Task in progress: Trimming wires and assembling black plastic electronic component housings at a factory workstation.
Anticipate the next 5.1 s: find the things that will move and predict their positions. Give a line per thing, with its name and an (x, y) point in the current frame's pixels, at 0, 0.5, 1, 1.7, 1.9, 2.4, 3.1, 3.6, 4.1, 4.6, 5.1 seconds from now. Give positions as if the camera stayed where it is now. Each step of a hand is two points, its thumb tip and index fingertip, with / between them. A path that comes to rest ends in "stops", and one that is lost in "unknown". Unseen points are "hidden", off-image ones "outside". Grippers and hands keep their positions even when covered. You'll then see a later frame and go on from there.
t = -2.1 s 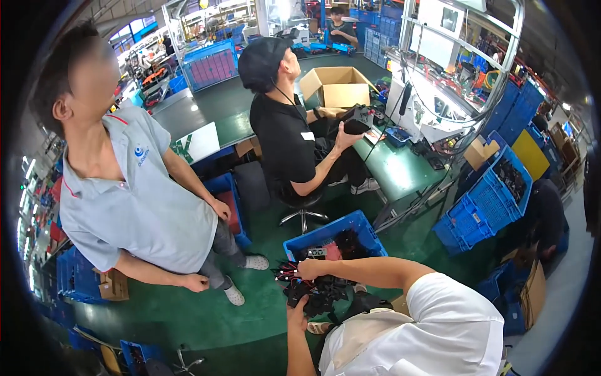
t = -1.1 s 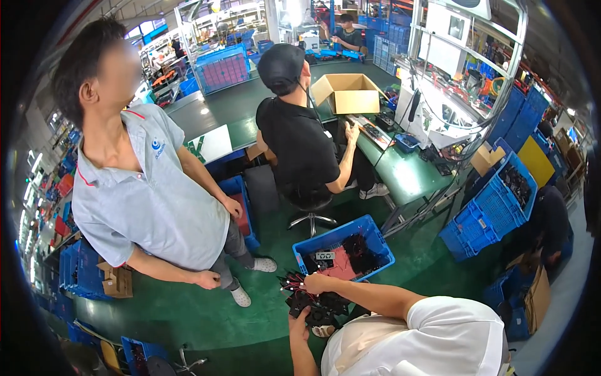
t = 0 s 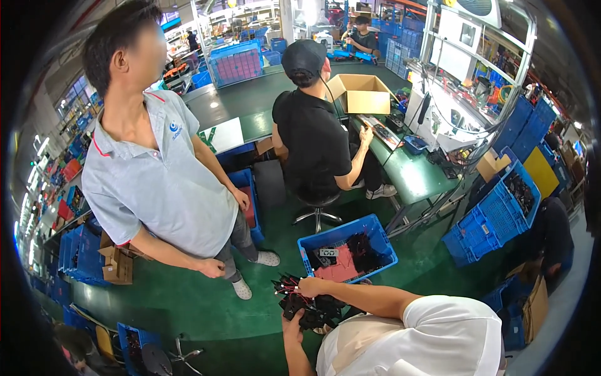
bundle of black fan panels with red wires: (312, 305) (310, 304) (309, 305) (293, 312) (285, 318) (254, 328) (203, 332) (156, 364) outside hidden hidden
left hand: (303, 311)/(291, 307) (302, 312)/(290, 307) (302, 313)/(291, 308) (285, 319)/(275, 314) (277, 325)/(268, 321) (252, 337)/(244, 333) (206, 335)/(208, 337) (161, 368)/(167, 367) outside unknown
right hand: (293, 292)/(305, 292) (291, 292)/(303, 293) (291, 292)/(304, 293) (274, 300)/(286, 298) (265, 306)/(278, 304) (238, 325)/(246, 320) (196, 322)/(203, 316) (150, 357)/(153, 350) outside unknown

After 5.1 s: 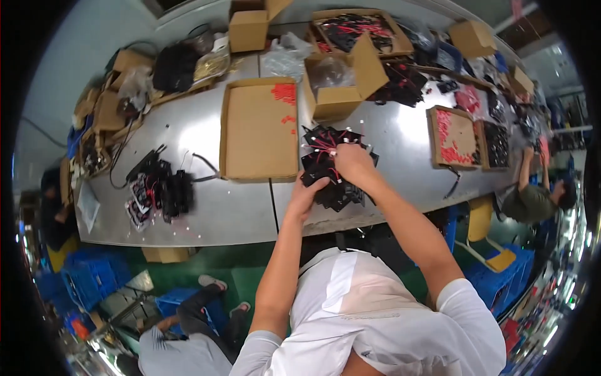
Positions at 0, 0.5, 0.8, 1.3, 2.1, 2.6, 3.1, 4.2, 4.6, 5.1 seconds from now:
black dual-fan panel: hidden hidden hidden hidden (365, 190) (397, 173) (390, 167) (368, 174) (387, 179) (378, 154)
left hand: (330, 181)/(321, 169) (328, 182)/(316, 171) (329, 183)/(313, 171) (323, 186)/(305, 171) (344, 219)/(336, 215) (344, 208)/(339, 209) (347, 205)/(342, 205) (361, 188)/(358, 180) (366, 212)/(365, 203) (345, 254)/(343, 238)
right hand: (341, 157)/(343, 158) (336, 163)/(341, 166) (336, 168)/(341, 166) (333, 177)/(343, 167) (371, 203)/(378, 180) (414, 172)/(396, 170) (408, 168)/(390, 162) (391, 179)/(384, 180) (402, 172)/(395, 166) (376, 150)/(378, 138)

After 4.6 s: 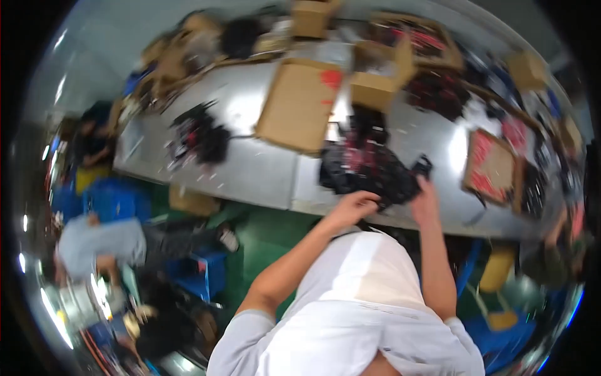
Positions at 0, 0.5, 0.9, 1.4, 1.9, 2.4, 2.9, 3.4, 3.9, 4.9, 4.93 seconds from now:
bundle of black fan panels with red wires: (360, 160) (360, 160) (360, 160) (360, 160) (360, 160) (360, 160) (360, 160) (358, 147) (351, 144) (353, 153) (353, 153)
black dual-fan panel: (406, 181) (406, 159) (405, 153) (382, 171) (388, 186) (378, 186) (376, 185) (382, 174) (372, 171) (355, 180) (355, 180)
left hand: (375, 206)/(377, 198) (343, 241)/(346, 226) (317, 248)/(323, 234) (320, 251)/(326, 240) (329, 250)/(336, 242) (327, 239)/(332, 230) (334, 188)/(322, 174) (349, 164)/(341, 147) (336, 153)/(330, 137) (299, 182)/(298, 173) (303, 180)/(302, 171)
right hand: (419, 176)/(415, 170) (403, 152)/(409, 142) (402, 143)/(413, 132) (365, 173)/(374, 156) (396, 225)/(407, 214) (381, 206)/(403, 193) (374, 204)/(403, 179) (379, 191)/(406, 171) (367, 184)/(394, 164) (394, 269)/(406, 268) (392, 276)/(403, 275)

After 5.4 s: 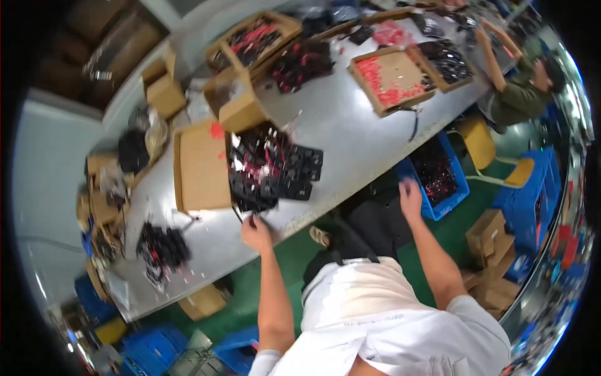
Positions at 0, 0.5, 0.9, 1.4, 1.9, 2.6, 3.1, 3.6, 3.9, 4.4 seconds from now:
black dual-fan panel: (286, 188) (286, 188) (286, 188) (286, 188) (286, 188) (286, 188) (286, 188) (286, 188) (280, 171) (274, 172)
left hand: (256, 215)/(253, 214) (264, 232)/(258, 230) (266, 221)/(260, 221) (256, 218)/(252, 218) (251, 215)/(248, 217) (248, 219)/(244, 220) (242, 223)/(238, 224) (280, 198)/(251, 204) (275, 194)/(250, 201) (265, 198)/(255, 195)
right hand: (403, 186)/(407, 180) (384, 145)/(383, 128) (377, 139)/(379, 121) (377, 146)/(376, 132) (380, 146)/(377, 136) (384, 149)/(381, 149) (381, 148)/(379, 147) (377, 151)/(376, 149) (381, 153)/(381, 150) (378, 160)/(379, 158)

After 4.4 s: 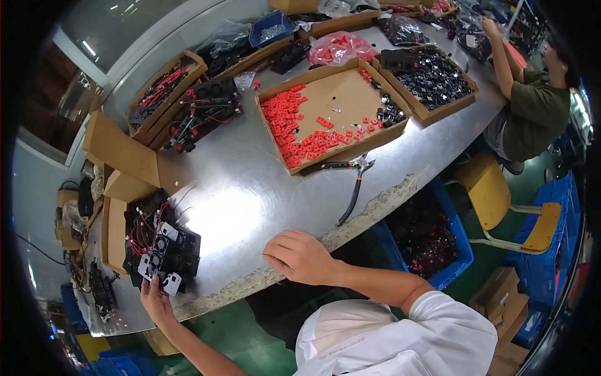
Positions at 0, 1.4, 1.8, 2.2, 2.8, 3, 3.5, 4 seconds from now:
black dual-fan panel: (158, 252) (193, 262) (210, 254) (232, 234) (241, 231) (247, 231) (244, 232) (275, 239)
left hand: (154, 276)/(150, 269) (177, 269)/(170, 255) (195, 259)/(183, 242) (211, 241)/(202, 228) (223, 245)/(211, 233) (229, 242)/(220, 234) (230, 243)/(221, 234) (263, 255)/(246, 238)
right hand: (269, 259)/(271, 255) (270, 263)/(271, 257) (271, 265)/(272, 259) (280, 255)/(276, 249) (368, 180)/(364, 176) (376, 174)/(372, 173) (366, 176)/(360, 170) (291, 247)/(279, 230)

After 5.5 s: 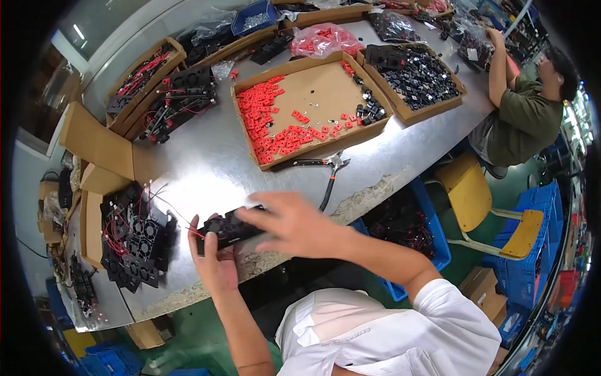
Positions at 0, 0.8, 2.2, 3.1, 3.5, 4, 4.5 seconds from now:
black dual-fan panel: (231, 228) (231, 226) (216, 226) (221, 220) stops
black-handled cutting pliers: (329, 171) (329, 171) (329, 171) hidden hidden (336, 219) (262, 265)
left hand: (211, 235)/(194, 217) (214, 241)/(191, 218) (202, 232)/(175, 221) (206, 226)/(181, 219) (198, 244)/(177, 234) (234, 266)/(225, 253) (256, 290)/(230, 257)
right hand: (267, 240)/(252, 208) (303, 188)/(296, 175) (291, 185)/(291, 160) (302, 188)/(310, 165) (327, 242)/(321, 220) (342, 222)/(343, 214) (258, 277)/(263, 264)

